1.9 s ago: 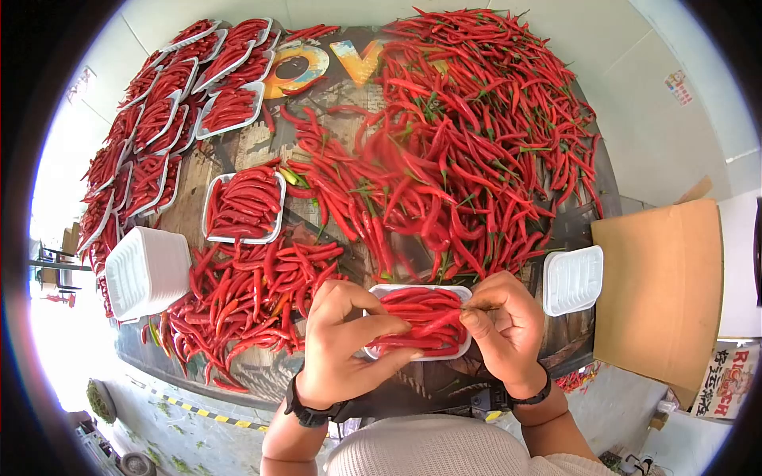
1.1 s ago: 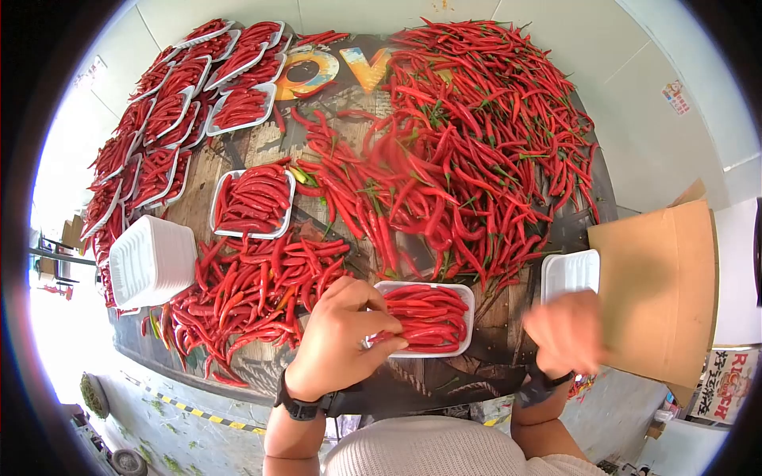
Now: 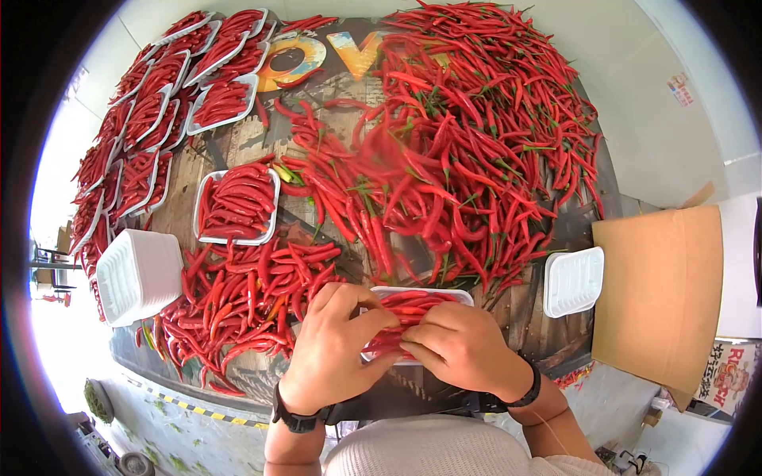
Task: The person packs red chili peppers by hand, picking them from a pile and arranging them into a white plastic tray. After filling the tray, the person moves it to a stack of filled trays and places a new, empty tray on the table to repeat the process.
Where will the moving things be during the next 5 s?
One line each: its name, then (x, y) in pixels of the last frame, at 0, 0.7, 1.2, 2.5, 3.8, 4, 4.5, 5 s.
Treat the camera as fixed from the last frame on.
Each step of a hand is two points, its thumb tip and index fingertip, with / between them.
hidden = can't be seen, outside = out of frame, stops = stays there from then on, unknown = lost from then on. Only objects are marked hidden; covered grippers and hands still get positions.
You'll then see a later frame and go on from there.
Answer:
red chili pepper: (468, 256) (463, 246) (396, 330) (408, 355) (410, 333) (408, 333) hidden hidden
left hand: (392, 353)/(394, 325) (395, 342)/(390, 320) (398, 347)/(394, 321) (411, 373)/(407, 348) (382, 327)/(380, 313) (383, 326)/(381, 308) (376, 313)/(369, 298) (375, 316)/(367, 300)
right hand: (407, 350)/(411, 340) (470, 277)/(481, 263) (404, 365)/(415, 337) (483, 363)/(484, 353) (434, 340)/(439, 330) (430, 342)/(437, 332) (425, 318)/(435, 297) (403, 285)/(421, 286)

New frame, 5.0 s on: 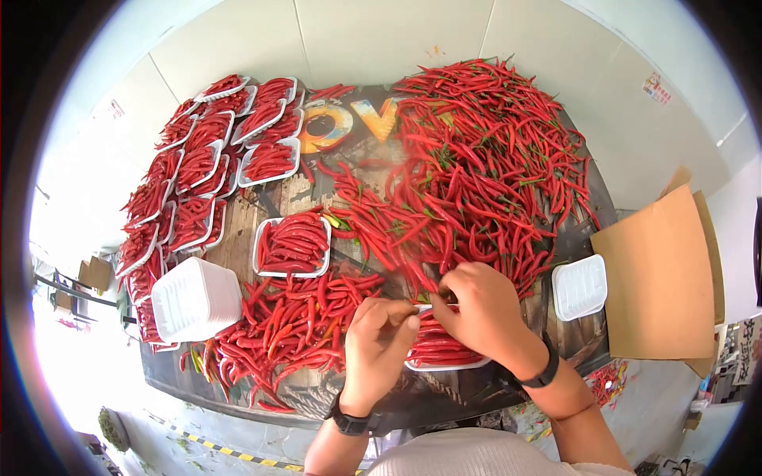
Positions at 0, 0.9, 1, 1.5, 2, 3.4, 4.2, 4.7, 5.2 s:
red chili pepper: (446, 264) (435, 347) (439, 347) (459, 368) (448, 346) (440, 319) hidden hidden hidden
red chili pepper: hidden hidden hidden hidden hidden hidden (470, 295) (448, 323) (440, 310)
left hand: (417, 321)/(410, 309) (441, 354)/(438, 341) (444, 357)/(441, 342) (457, 377)/(453, 362) (445, 354)/(441, 338) (426, 330)/(423, 317) (428, 330)/(424, 319) (434, 338)/(428, 318) (425, 325)/(418, 308)
right hand: (436, 298)/(450, 296) (458, 347)/(464, 326) (466, 348)/(470, 334) (478, 377)/(488, 361) (674, 401)/(656, 411) (453, 333)/(454, 322) (486, 295)/(486, 283) (479, 319)/(465, 317) (457, 315)/(460, 302)

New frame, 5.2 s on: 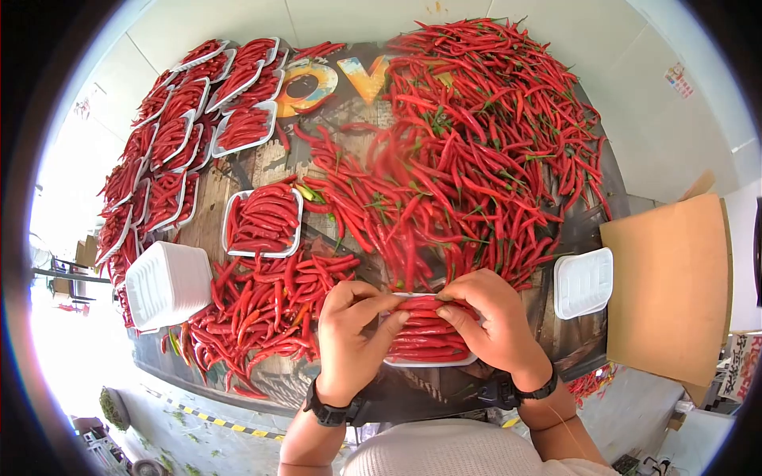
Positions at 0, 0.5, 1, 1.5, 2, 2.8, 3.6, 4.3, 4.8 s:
red chili pepper: (420, 303) (416, 302) (411, 300) (410, 306) (414, 302) (414, 288) (413, 301) stops
left hand: (403, 319)/(395, 300) (389, 311)/(387, 293) (384, 309)/(384, 294) (386, 311)/(388, 296) (390, 312)/(390, 299) (389, 311)/(387, 290) (393, 328)/(394, 294) (390, 308)/(388, 295) (386, 306)/(381, 291)
right hand: (440, 312)/(444, 297) (438, 313)/(441, 300) (435, 313)/(432, 294) (433, 314)/(430, 297) (436, 316)/(435, 300) (438, 301)/(440, 281) (438, 318)/(431, 288) (433, 311)/(435, 292) (428, 308)/(433, 297)

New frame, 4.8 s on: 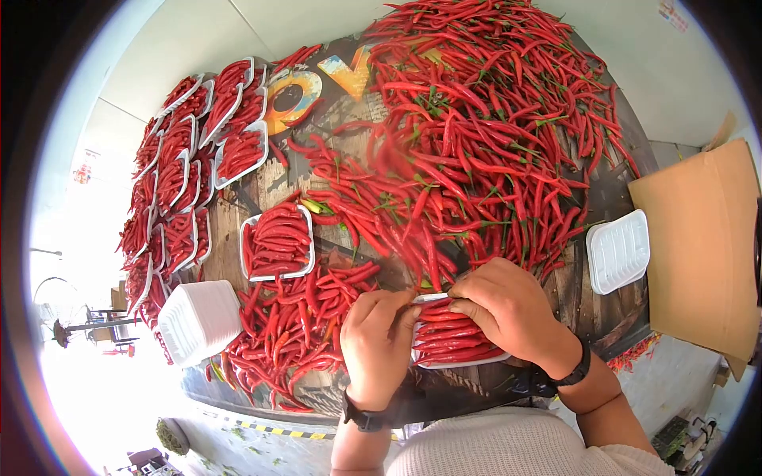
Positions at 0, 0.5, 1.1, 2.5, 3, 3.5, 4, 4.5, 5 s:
red chili pepper: hidden (471, 257) (472, 258) (451, 326) (456, 332) (456, 326) (447, 320) hidden hidden
left hand: (412, 309)/(404, 295) (410, 310)/(402, 295) (431, 323)/(426, 315) (446, 344)/(437, 331) (443, 343)/(436, 331) (441, 339)/(431, 325) (442, 335)/(431, 319) (431, 330)/(424, 317) (406, 316)/(399, 303)
right hand: (453, 307)/(457, 295) (478, 282)/(486, 261) (479, 263)/(485, 240) (464, 323)/(475, 315) (483, 331)/(486, 323) (602, 404)/(580, 391) (470, 323)/(473, 307) (483, 299)/(486, 287) (431, 273)/(419, 253)

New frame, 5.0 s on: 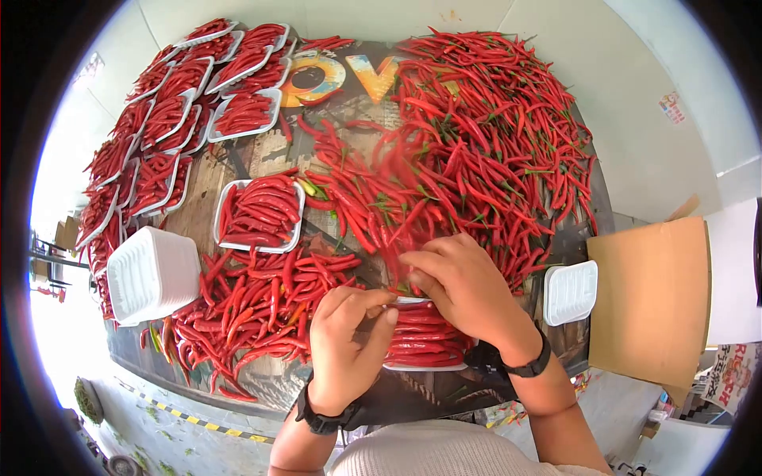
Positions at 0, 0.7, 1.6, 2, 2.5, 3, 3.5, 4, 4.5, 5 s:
red chili pepper: (399, 269) (427, 333) (425, 325) (448, 316) (447, 324) (446, 323) (445, 324) hidden hidden hidden
curved red chili pepper: hidden hidden hidden hidden hidden hidden hidden (462, 282) (487, 330) (450, 345)
left hand: (389, 311)/(386, 297) (422, 343)/(423, 315) (396, 338)/(398, 322) (400, 338)/(402, 318) (410, 341)/(411, 323) (411, 331)/(405, 318) (410, 327)/(406, 314) (400, 319)/(395, 308) (420, 340)/(408, 320) (430, 359)/(423, 337)
right hand: (417, 276)/(410, 255) (444, 338)/(438, 322) (446, 334)/(451, 323) (489, 325)/(493, 310) (478, 330)/(482, 318) (476, 332)/(483, 318) (483, 326)/(489, 311) (475, 287)/(468, 278) (506, 323)/(504, 307) (473, 339)/(471, 320)

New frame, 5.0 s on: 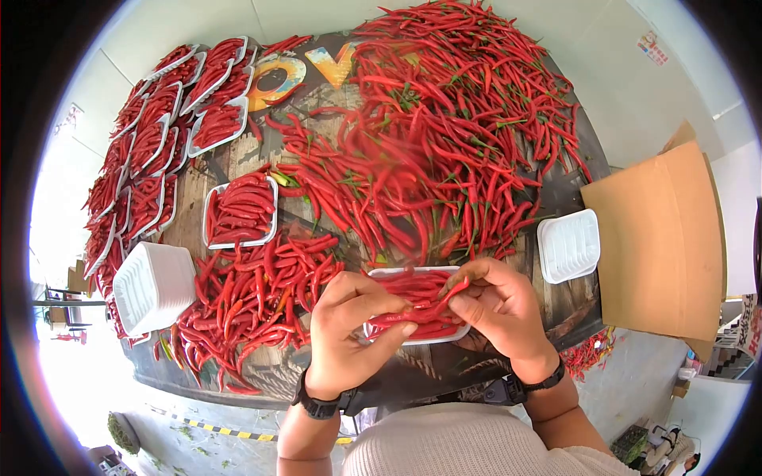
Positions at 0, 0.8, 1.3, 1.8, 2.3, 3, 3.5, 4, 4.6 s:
long red chili pepper: hidden hidden hidden (491, 220) (434, 309) (455, 350) (450, 322) (440, 301) (434, 298)
left hand: (412, 329)/(399, 306) (396, 318)/(382, 307) (385, 303)/(373, 293) (399, 315)/(379, 292) (409, 326)/(399, 306) (432, 358)/(422, 336) (422, 330)/(423, 316) (417, 316)/(415, 300) (410, 314)/(408, 299)
right hand: (452, 301)/(448, 282) (739, 273)/(744, 265) (473, 218)/(491, 204) (533, 239)/(544, 230) (468, 305)/(478, 299) (486, 351)/(485, 348) (550, 397)/(544, 377) (460, 308)/(463, 291) (456, 308)/(458, 295)

